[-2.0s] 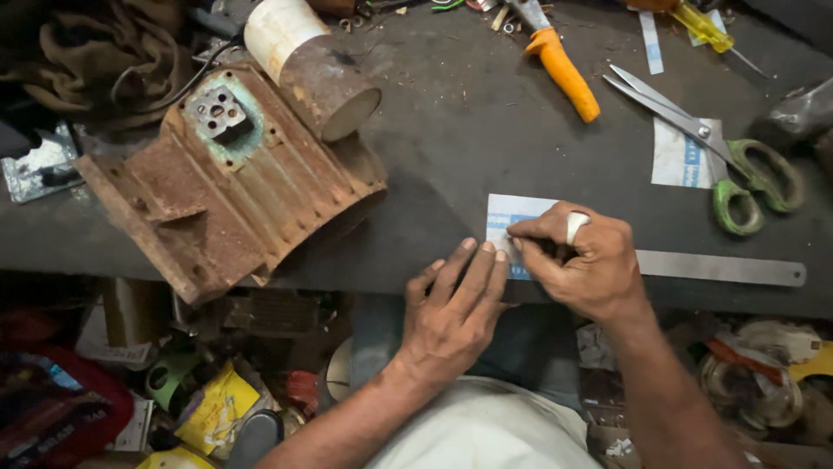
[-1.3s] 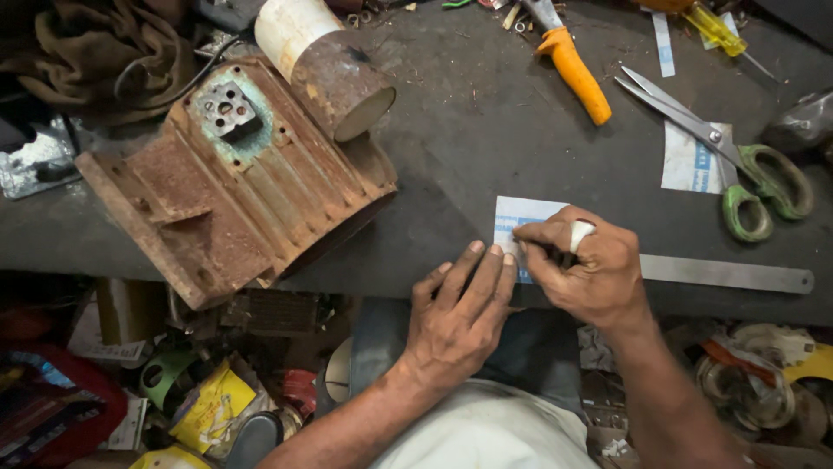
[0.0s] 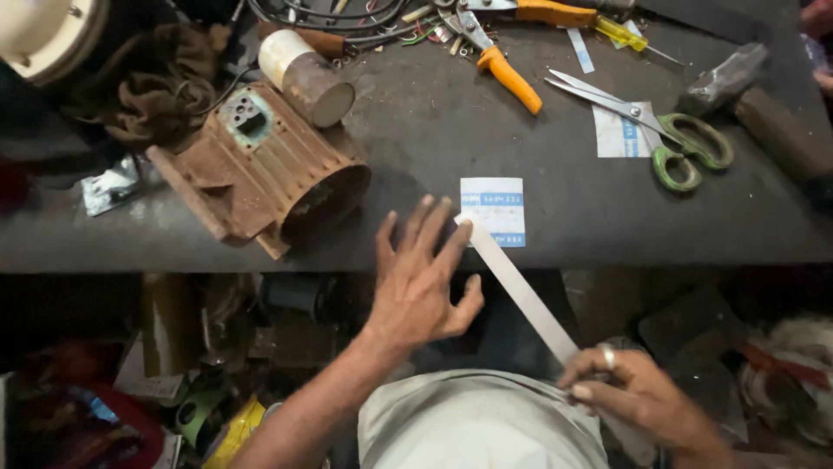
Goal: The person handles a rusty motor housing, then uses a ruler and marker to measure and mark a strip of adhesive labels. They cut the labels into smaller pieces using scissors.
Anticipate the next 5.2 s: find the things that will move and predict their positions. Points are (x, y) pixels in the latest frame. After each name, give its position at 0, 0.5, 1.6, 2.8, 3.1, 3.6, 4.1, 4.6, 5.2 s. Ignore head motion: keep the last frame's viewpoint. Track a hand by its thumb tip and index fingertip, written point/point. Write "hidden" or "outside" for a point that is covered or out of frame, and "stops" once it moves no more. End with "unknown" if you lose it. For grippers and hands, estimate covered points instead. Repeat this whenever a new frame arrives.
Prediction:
steel ruler: (552, 334) (464, 313) (467, 301) (466, 297) (466, 297) (467, 293) (468, 301) (475, 299) (478, 295)
small dark marker: (579, 379) (462, 353) (496, 219) (491, 213) (490, 242) (496, 239) (568, 198) (507, 215) (504, 215)
left hand: (476, 281)/(463, 226) (466, 260)/(452, 189) (470, 277)/(458, 196) (468, 272)/(457, 193) (469, 271)/(458, 191) (470, 272)/(459, 193) (469, 275)/(458, 196) (478, 276)/(470, 193) (482, 272)/(471, 191)
right hand: (577, 389)/(568, 387) (458, 354)/(452, 347) (493, 217)/(491, 205) (484, 210)/(480, 204) (489, 227)/(477, 220) (502, 242)/(499, 236) (555, 196)/(557, 187) (503, 212)/(501, 203) (504, 214)/(500, 205)

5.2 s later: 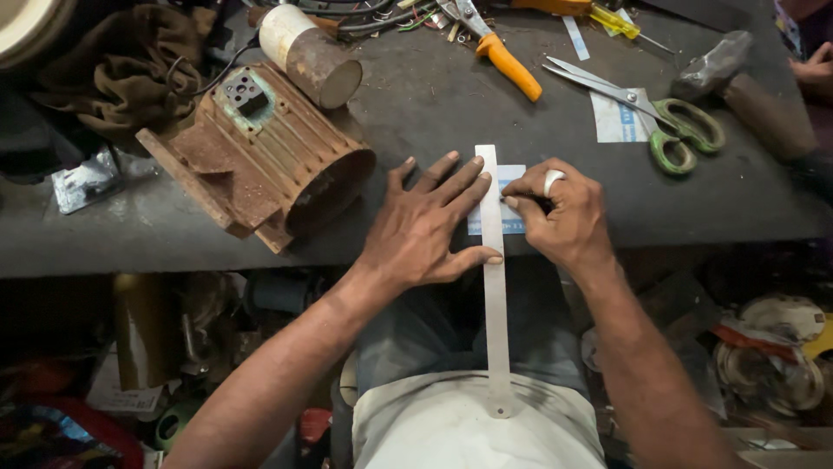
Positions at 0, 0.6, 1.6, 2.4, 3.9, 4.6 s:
small dark marker: (515, 199) (509, 172) (518, 225) (553, 190) (529, 216) (533, 229)
left hand: (497, 258)/(482, 175) (495, 261)/(480, 178) (491, 259)/(478, 181) (510, 257)/(496, 174) stops
right hand: (514, 199)/(511, 189) (510, 175)/(505, 169) (505, 215)/(500, 206) (550, 195)/(550, 184) (526, 203)/(520, 195) (537, 221)/(532, 215)

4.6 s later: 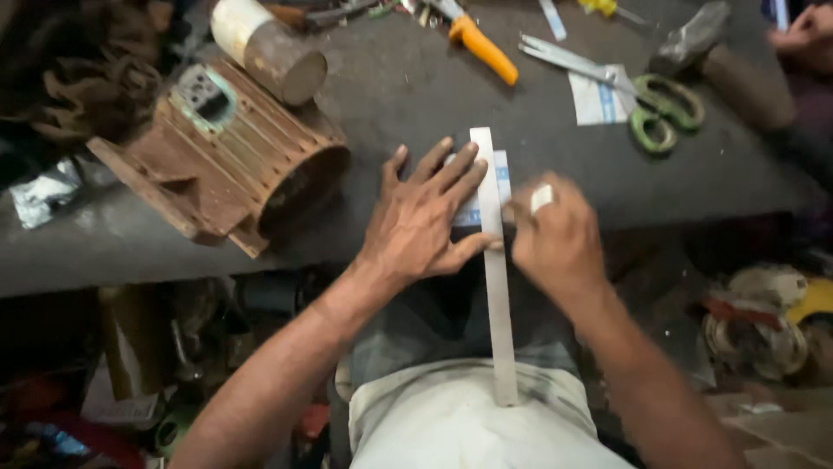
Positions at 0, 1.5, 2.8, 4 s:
steel ruler: (495, 267) (553, 87) stops
small dark marker: (517, 212) (524, 8) stops
blue and white label sheet: (476, 189) (479, 192) (568, 138) (567, 144)
green-handled scissors: (620, 79) (616, 84) (557, 246) (554, 236)
left hand: (494, 241)/(479, 161) (504, 242)/(475, 175) (540, 149)/(529, 137) (541, 153)/(533, 138)
right hand: (520, 204)/(515, 199) (640, 126)/(663, 91) (548, 305)/(544, 297) (537, 289)/(540, 292)

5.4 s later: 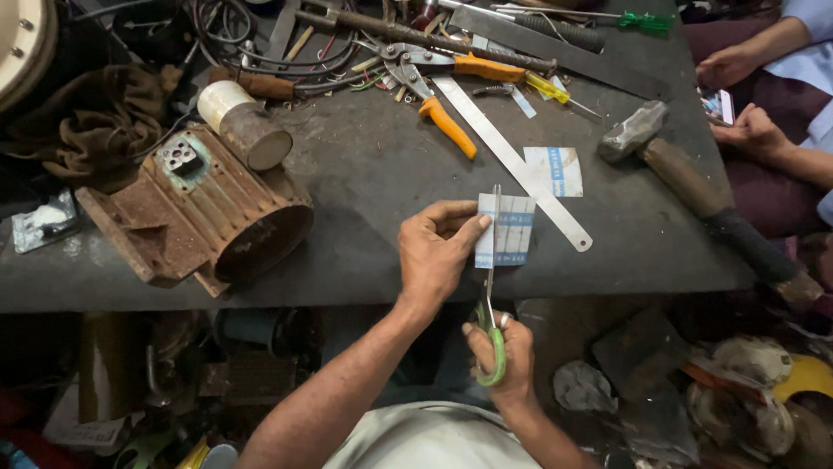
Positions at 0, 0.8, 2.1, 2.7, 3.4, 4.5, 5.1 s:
blue and white label sheet: (505, 231) (493, 236) (517, 222) (519, 222) (518, 225) (492, 238) (489, 224)
green-handled scissors: (489, 287) (499, 299) (510, 308) (510, 304) (506, 306) (495, 286) (516, 322)
narrow label strip: (485, 231) hidden (457, 169) stops
narrow label strip: hidden hidden hidden hidden (503, 228) (442, 175) hidden
left hand: (484, 218)/(478, 206) (457, 157)/(442, 142) (501, 224)/(488, 194) (502, 225)/(492, 196) (500, 226)/(492, 197) (437, 165)/(436, 147) (498, 251)/(486, 194)
right hand: (467, 327)/(472, 333) (474, 341)/(479, 346) (491, 357)/(499, 358) (487, 351)/(493, 355) (485, 346)/(492, 354) (478, 330)/(482, 339) (499, 363)/(505, 375)

